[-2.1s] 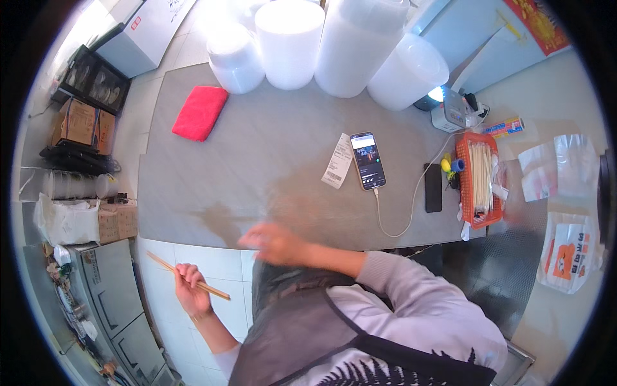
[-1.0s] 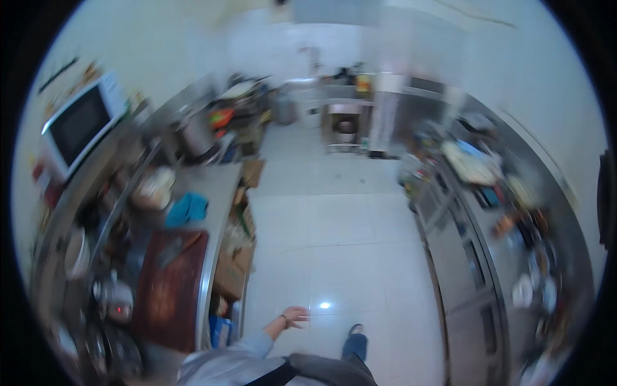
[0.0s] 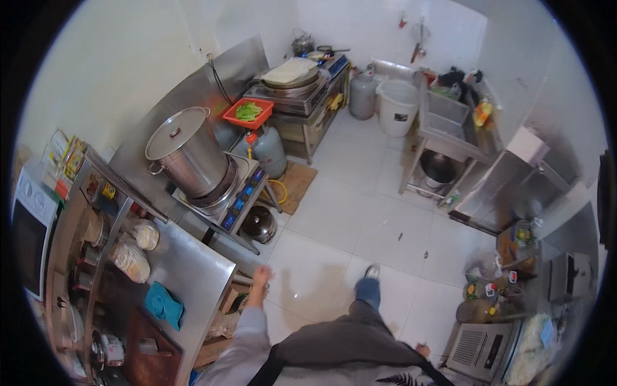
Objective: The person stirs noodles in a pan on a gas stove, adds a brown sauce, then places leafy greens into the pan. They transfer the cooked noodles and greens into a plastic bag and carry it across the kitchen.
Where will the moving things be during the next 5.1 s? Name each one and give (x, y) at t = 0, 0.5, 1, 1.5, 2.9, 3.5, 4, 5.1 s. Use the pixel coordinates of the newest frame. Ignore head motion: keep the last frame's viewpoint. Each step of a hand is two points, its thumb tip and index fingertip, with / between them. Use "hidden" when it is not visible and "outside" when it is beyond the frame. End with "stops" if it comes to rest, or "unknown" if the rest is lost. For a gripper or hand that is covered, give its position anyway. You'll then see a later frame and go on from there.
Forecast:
wooden chopsticks: hidden (417, 190) (398, 103) (348, 51) (333, 60) (339, 52) stops
left hand: (267, 267)/(270, 268) (307, 241)/(310, 245) (321, 135)/(321, 140) (346, 84)/(347, 87) (341, 74)/(339, 78) stops
right hand: (416, 344)/(417, 348) (415, 189)/(416, 190) (402, 102)/(401, 104) (352, 51)/(351, 51) (335, 58)/(335, 59) (339, 51)/(340, 52) (336, 50)/(335, 50) (340, 52)/(339, 53)

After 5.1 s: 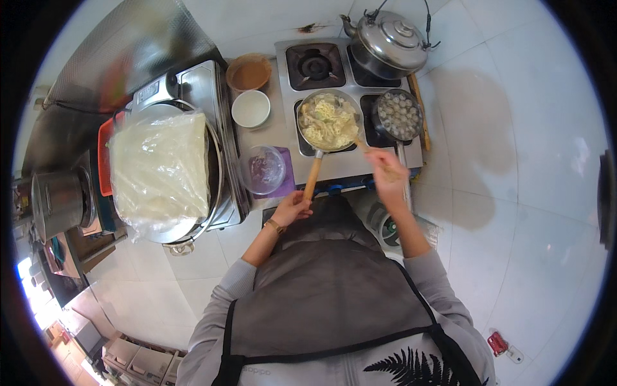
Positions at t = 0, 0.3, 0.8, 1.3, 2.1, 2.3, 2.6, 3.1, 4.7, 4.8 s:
wooden chopsticks: (370, 152) (363, 151) (370, 154) (346, 134) (380, 143) (388, 139) (389, 130) (439, 9) (415, 3) (415, 3)
clear plastic container: (262, 170) (262, 170) (262, 170) (262, 170) (269, 187) (263, 202) (257, 187) (288, 60) (311, 39) (311, 39)
steel kettle: (388, 45) (388, 45) (388, 45) (388, 45) (388, 45) (388, 45) (388, 45) (388, 45) (387, 32) (388, 32)
left hand: (308, 200)/(306, 194) (307, 201)/(305, 194) (307, 200)/(307, 194) (309, 201)/(310, 195) (259, 208)/(262, 209) (247, 226)/(249, 226) (229, 217)/(231, 204) (270, 75)/(267, 79) (298, 49)/(287, 57) (299, 49)/(288, 57)
right hand: (373, 159)/(372, 156) (360, 154)/(362, 152) (368, 158)/(371, 157) (344, 137)/(349, 137) (373, 137)/(373, 145) (383, 129)/(382, 134) (397, 121)/(393, 123) (437, 14)/(433, 10) (410, 6)/(420, 7) (408, 5)/(419, 6)

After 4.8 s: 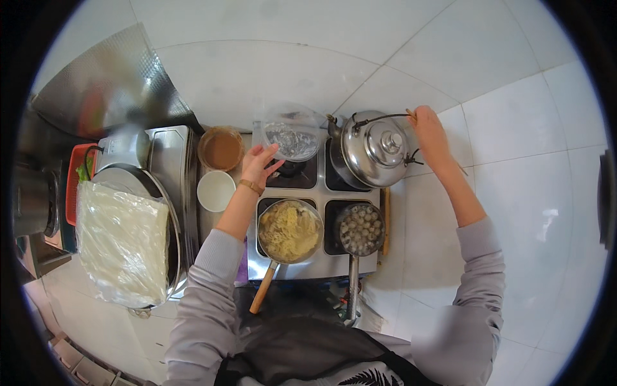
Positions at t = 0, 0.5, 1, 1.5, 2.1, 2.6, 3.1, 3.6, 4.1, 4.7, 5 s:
wooden chopsticks: (415, 117) (434, 146) (426, 144) (416, 137) (410, 137) (408, 136) (438, 140) (434, 112) (419, 317) (365, 322) (314, 273)
clear plastic container: (291, 133) (298, 131) (292, 132) (284, 132) (281, 134) (281, 134) (287, 139) (264, 164) (260, 208) (255, 204) (211, 270)
left hand: (276, 145)/(264, 144) (282, 145)/(270, 142) (279, 146)/(268, 141) (270, 145)/(262, 140) (272, 144)/(263, 144) (270, 146)/(261, 147) (269, 150)/(271, 150) (247, 193)/(243, 175) (256, 235)/(232, 202) (249, 246)/(224, 216) (207, 293)/(211, 286)
right hand: (406, 119)/(417, 120) (398, 130)/(410, 127) (382, 130)/(390, 119) (370, 118)/(374, 115) (358, 121)/(363, 114) (358, 119)/(359, 113) (397, 117)/(409, 115) (430, 100)/(433, 96) (417, 308)/(414, 301) (382, 340)/(373, 328) (313, 275)/(316, 271)

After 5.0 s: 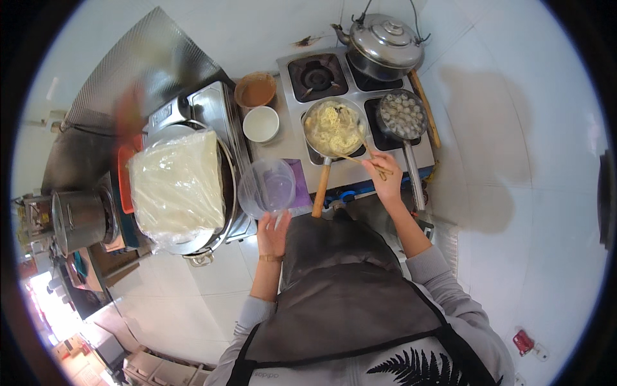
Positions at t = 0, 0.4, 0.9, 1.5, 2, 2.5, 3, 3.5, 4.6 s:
wooden chopsticks: (367, 160) (366, 145) (353, 132) (373, 144) (360, 135) (359, 148) (376, 145) (397, 104) (381, 136)
clear plastic container: (267, 188) (288, 189) (281, 187) stops
small white bowl: (261, 124) (261, 124) (261, 124) (261, 124) (263, 133) (273, 147) stops
plastic bowl of brown sauce: (255, 91) (255, 91) (255, 91) (255, 91) (255, 91) (257, 94) (252, 86) (265, 100) (310, 131)
left hand: (267, 215)/(271, 211) (290, 211)/(287, 207) (286, 212)/(288, 212) (278, 176)/(275, 167) (278, 142)/(277, 145) (254, 113)/(255, 114) (250, 109)/(247, 107) (258, 135)/(257, 118) (306, 171)/(293, 152)
right hand: (367, 162)/(369, 158) (368, 149)/(369, 145) (352, 130)/(355, 131) (371, 149)/(374, 148) (366, 130)/(369, 135) (361, 149)/(361, 147) (371, 150)/(374, 147) (433, 103)/(426, 104) (406, 124)/(394, 131)

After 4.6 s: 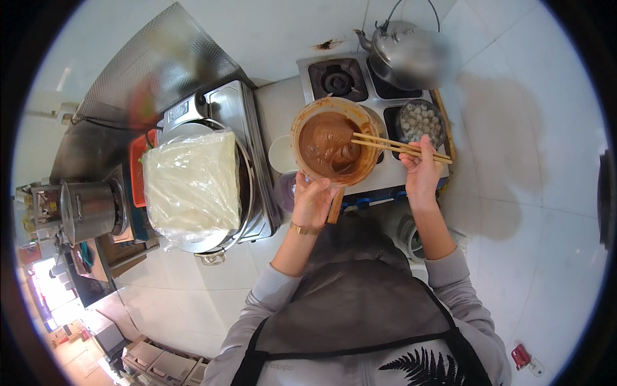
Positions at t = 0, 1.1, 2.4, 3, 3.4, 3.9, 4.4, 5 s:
wooden chopsticks: (401, 148) (395, 137) (377, 144) (381, 149) (389, 166) (382, 151) (371, 174) (371, 173)
plastic bowl of brown sauce: (335, 142) (270, 100) (259, 193) (268, 185) (274, 178) (279, 173) (283, 173) (284, 172)
left hand: (327, 179)/(313, 159) (269, 125)/(267, 113) (250, 232)/(252, 205) (260, 225)/(264, 201) (265, 218)/(270, 195) (269, 212)/(273, 190) (273, 209)/(276, 187) (275, 208)/(277, 186)
right hand: (427, 138)/(414, 143) (406, 136)/(400, 135) (368, 143)/(368, 144) (371, 149)/(370, 149) (385, 163)/(385, 163) (376, 153)/(377, 151) (370, 173)/(372, 165) (369, 178)/(367, 167)

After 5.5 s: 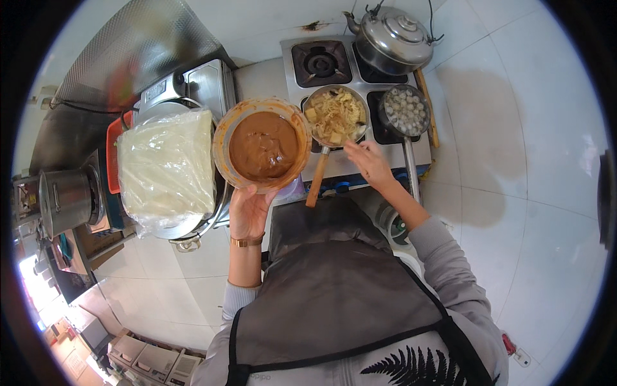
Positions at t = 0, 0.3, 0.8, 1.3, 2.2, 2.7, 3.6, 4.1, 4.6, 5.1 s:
wooden chopsticks: (353, 150) (345, 161) (402, 107) (381, 132) (365, 140) (360, 146) (369, 151) (364, 127) (361, 141) (347, 151)
plastic bowl of brown sauce: (262, 145) (264, 142) (277, 136) (291, 128) (289, 118) (261, 122) (265, 121) (273, 121) (283, 113) (297, 109)
left hand: (251, 186)/(255, 162) (254, 183)/(256, 158) (268, 172)/(263, 151) (275, 167)/(265, 145) (283, 157)/(276, 133) (258, 157)/(257, 135) (272, 158)/(263, 133) (278, 158)/(269, 133) (286, 136)/(290, 128) (291, 141)/(295, 127)
right hand: (350, 164)/(344, 154) (351, 163)/(348, 153) (435, 97)/(420, 102) (398, 123)/(390, 126) (410, 145)/(400, 148) (357, 156)/(357, 146) (372, 153)/(372, 151) (364, 128)/(364, 128) (400, 158)/(393, 159) (381, 159)/(376, 162)

